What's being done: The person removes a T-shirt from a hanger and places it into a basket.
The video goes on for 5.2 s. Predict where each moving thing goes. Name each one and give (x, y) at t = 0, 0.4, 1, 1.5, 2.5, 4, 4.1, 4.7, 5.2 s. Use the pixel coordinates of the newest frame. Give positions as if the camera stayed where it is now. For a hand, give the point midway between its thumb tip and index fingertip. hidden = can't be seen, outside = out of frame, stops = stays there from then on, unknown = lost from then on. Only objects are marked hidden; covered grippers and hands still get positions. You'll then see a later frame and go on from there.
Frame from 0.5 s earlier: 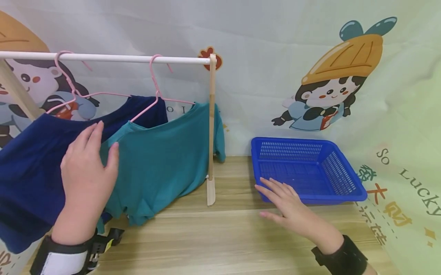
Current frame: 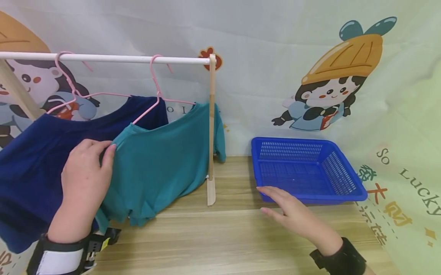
teal T-shirt: (160, 160) (159, 161) (153, 151) (150, 154) (138, 187) (185, 209) (189, 209) stops
pink hanger: (158, 102) (157, 103) (142, 89) (133, 98) (129, 137) (215, 182) (222, 186) (229, 192) (233, 195)
left hand: (115, 144) (112, 142) (99, 137) (92, 148) (73, 177) (153, 183) (158, 184) (169, 188) (164, 190)
right hand: (251, 194) (250, 196) (248, 186) (242, 181) (242, 183) (228, 175) (225, 178) (223, 188) (226, 191)

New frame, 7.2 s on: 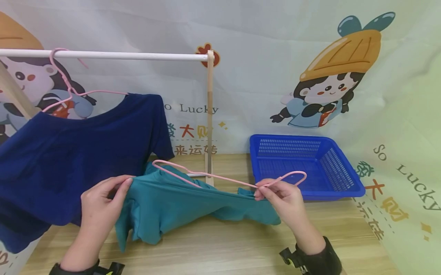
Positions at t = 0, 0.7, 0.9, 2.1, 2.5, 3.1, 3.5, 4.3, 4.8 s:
teal T-shirt: (185, 203) (187, 214) (189, 217) stops
pink hanger: (245, 186) (234, 191) (232, 194) (216, 192) (206, 191) (198, 187) (191, 185) (160, 154) (133, 143)
left hand: (133, 175) (147, 170) (170, 180) (168, 189) (158, 186) (141, 182) (131, 181) (105, 173) (85, 171)
right hand: (251, 184) (244, 187) (241, 190) (240, 192) (242, 193) (248, 193) (252, 192) (249, 192) (238, 200)

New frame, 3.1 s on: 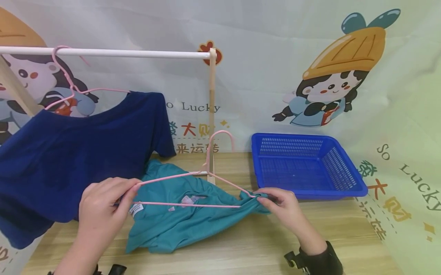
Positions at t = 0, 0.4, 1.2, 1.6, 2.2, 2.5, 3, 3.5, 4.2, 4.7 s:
pink hanger: (200, 186) (193, 183) (161, 153) (135, 141) (123, 142) (123, 142) (113, 138) (137, 113) (167, 102) (170, 109)
left hand: (143, 180) (133, 179) (107, 171) (87, 169) (76, 172) (74, 172) (63, 171) (89, 143) (120, 119) (128, 125)
right hand: (249, 192) (253, 191) (250, 191) (239, 198) (228, 216) (230, 218) (231, 220) (231, 221) (231, 219) (232, 215)

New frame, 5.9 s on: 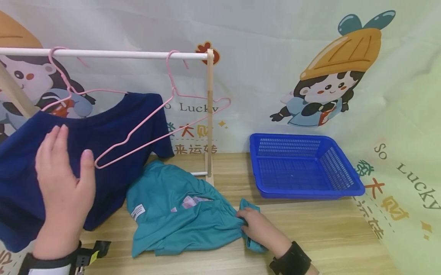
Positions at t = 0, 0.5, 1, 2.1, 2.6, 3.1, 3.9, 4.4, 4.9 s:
teal T-shirt: (189, 216) (189, 216) (203, 209) (256, 152) (297, 97) (305, 127) (284, 166) (283, 167) (287, 166)
navy T-shirt: (79, 157) (78, 162) (78, 163) hidden hidden (80, 165) stops
left hand: (84, 138) (5, 153) outside unknown
right hand: (232, 216) (232, 214) (241, 186) (274, 114) (327, 55) (318, 86) (286, 163) (282, 169) (280, 163)

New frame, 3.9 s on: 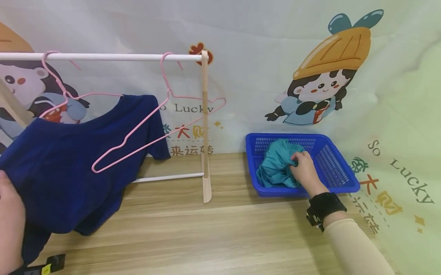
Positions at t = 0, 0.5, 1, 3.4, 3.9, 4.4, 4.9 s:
navy T-shirt: (74, 169) (74, 169) (74, 170) (71, 159) (71, 190) (72, 206) (87, 207)
pink hanger: (68, 99) (68, 99) (68, 99) (48, 90) (62, 135) (73, 161) (99, 173)
left hand: outside outside outside (65, 185) outside (4, 221) unknown
right hand: (282, 161) (278, 168) (276, 161) (262, 173) (258, 176) stops

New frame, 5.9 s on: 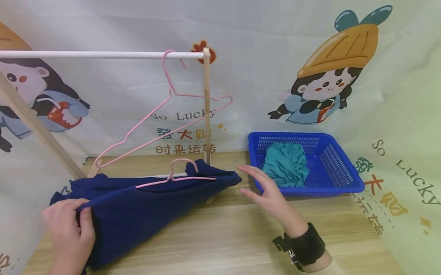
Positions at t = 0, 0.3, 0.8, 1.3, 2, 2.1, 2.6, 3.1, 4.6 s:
navy T-shirt: (134, 210) (148, 211) (161, 213) (165, 213) (166, 213) (166, 213) (169, 212) (166, 213) (170, 211)
pink hanger: (172, 180) (194, 182) (216, 185) (223, 187) (232, 189) (235, 188) (241, 187) (242, 187) (244, 183)
left hand: (91, 198) (114, 194) (138, 191) (144, 188) (142, 186) (139, 185) (130, 184) (122, 184) (111, 186)
right hand: (234, 175) (223, 177) (213, 184) (216, 184) (227, 186) (230, 186) (243, 185) (247, 185) (254, 183)

